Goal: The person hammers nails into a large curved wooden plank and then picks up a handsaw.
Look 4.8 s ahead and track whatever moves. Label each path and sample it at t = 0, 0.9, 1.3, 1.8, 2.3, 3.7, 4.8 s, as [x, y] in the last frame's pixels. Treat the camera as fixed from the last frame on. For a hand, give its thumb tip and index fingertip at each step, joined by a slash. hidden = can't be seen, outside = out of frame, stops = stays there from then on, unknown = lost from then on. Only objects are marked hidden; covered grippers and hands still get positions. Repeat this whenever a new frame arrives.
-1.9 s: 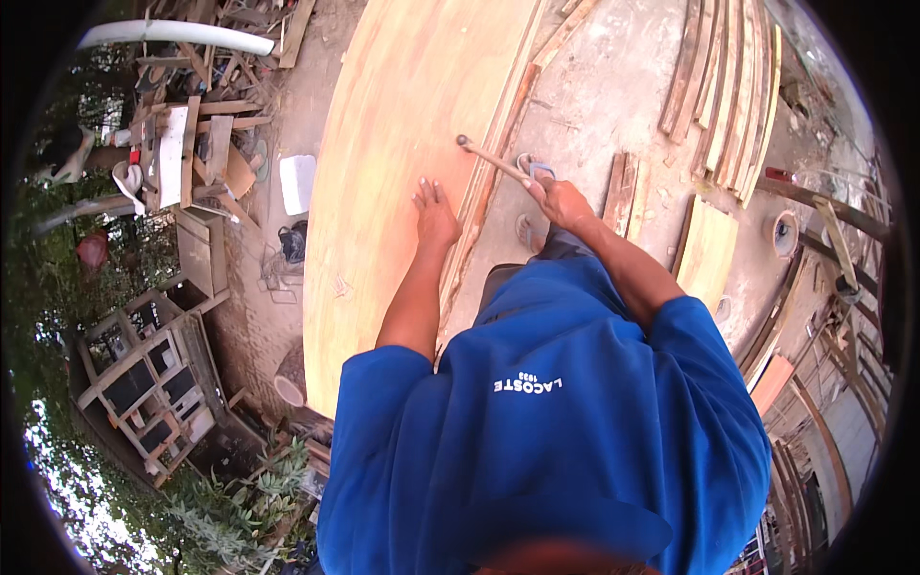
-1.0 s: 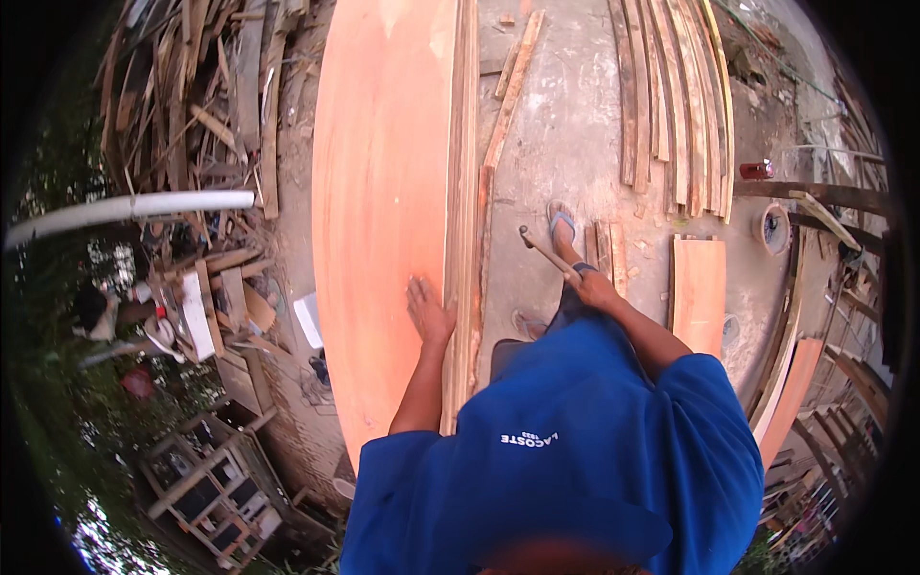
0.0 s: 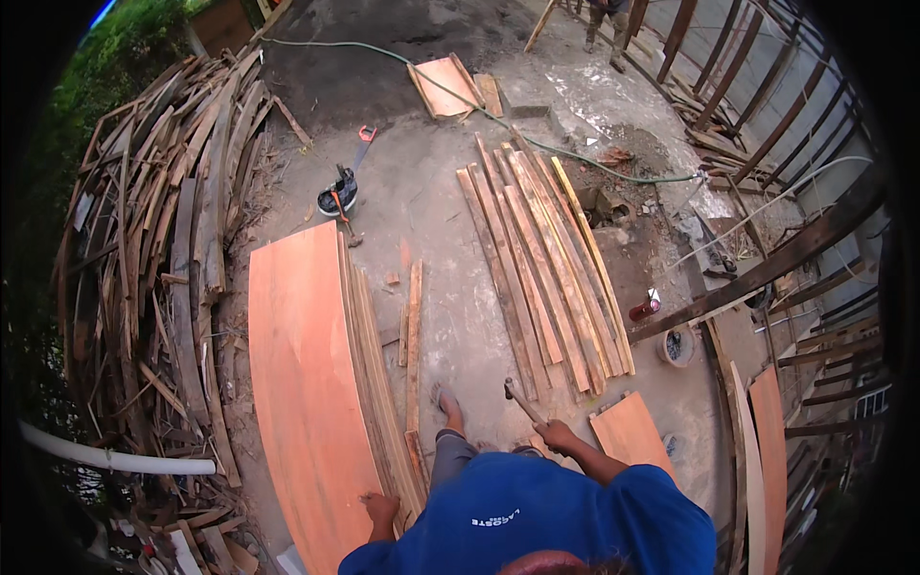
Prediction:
wooden-handled hammer: [528, 408] [535, 263] [535, 209] [470, 151] [416, 113] [418, 141] [326, 62]
handsaw with orange and black handle: [364, 147] [364, 147] [364, 147] [364, 147] [364, 147] [369, 141] [305, 69]
left hand: [395, 495]/[364, 492] [358, 324]/[351, 330] [363, 292]/[366, 301] [355, 266]/[365, 273] [358, 141]/[363, 156] [417, 128]/[423, 137] [311, 55]/[314, 61]
right hand: [534, 423]/[545, 437] [561, 335]/[571, 350] [541, 217]/[554, 230] [486, 153]/[491, 160] [428, 114]/[431, 116] [383, 128]/[383, 131] [339, 41]/[336, 48]

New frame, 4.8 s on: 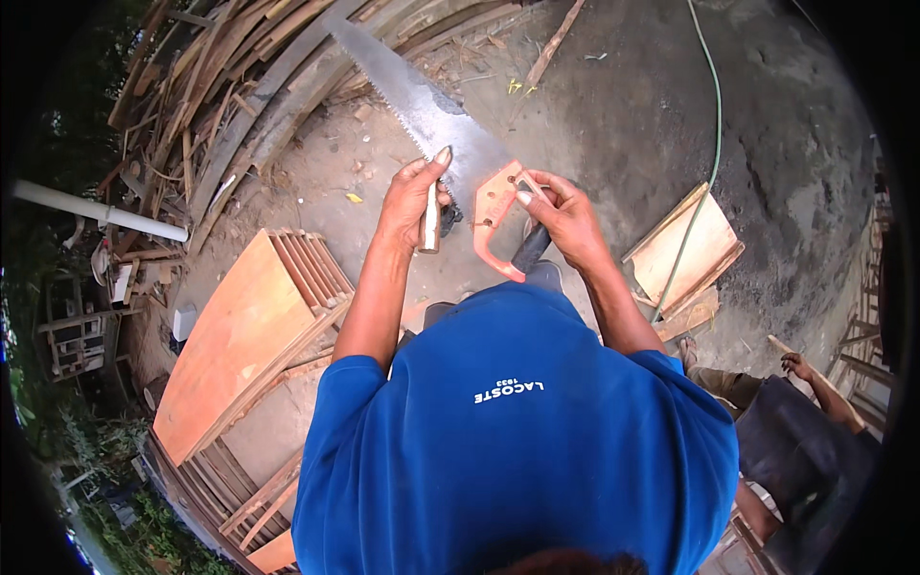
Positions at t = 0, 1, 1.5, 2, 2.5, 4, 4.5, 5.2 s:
wooden-handled hammer: [431, 220] [420, 247] [424, 252] [437, 257] [434, 260] [436, 272] [465, 277] [470, 267]
handsaw with orange and black handle: [448, 137] [407, 154] [401, 160] [407, 162] [424, 183] [404, 185] [406, 190] [429, 216]
left hand: [445, 155]/[444, 169] [411, 166]/[412, 187] [411, 179]/[418, 196] [431, 183]/[433, 201] [426, 196]/[429, 204] [414, 211]/[422, 220] [460, 216]/[462, 218] [458, 229]/[470, 232]
right hand: [523, 197]/[522, 180] [507, 182]/[493, 165] [514, 198]/[491, 179] [426, 141]/[425, 146] [405, 101]/[413, 111] [498, 162]/[495, 180] [492, 163]/[480, 179] [459, 218]/[455, 230]

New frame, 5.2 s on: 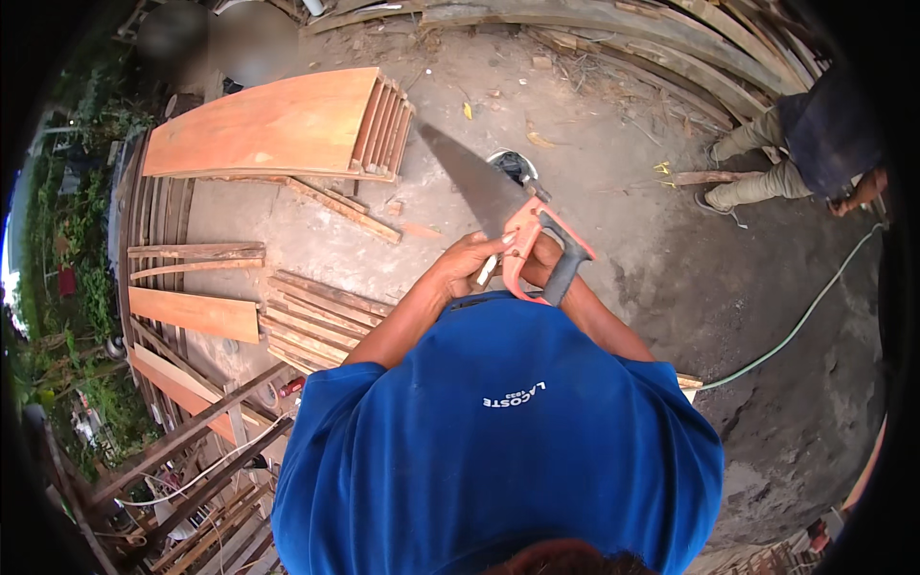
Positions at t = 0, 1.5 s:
wooden-handled hammer: [490, 264] [444, 171]
handsaw with orange and black handle: [502, 203] [293, 178]
left hand: [510, 236]/[517, 245] [304, 196]/[306, 199]
right hand: [520, 224]/[509, 229] [434, 173]/[441, 167]

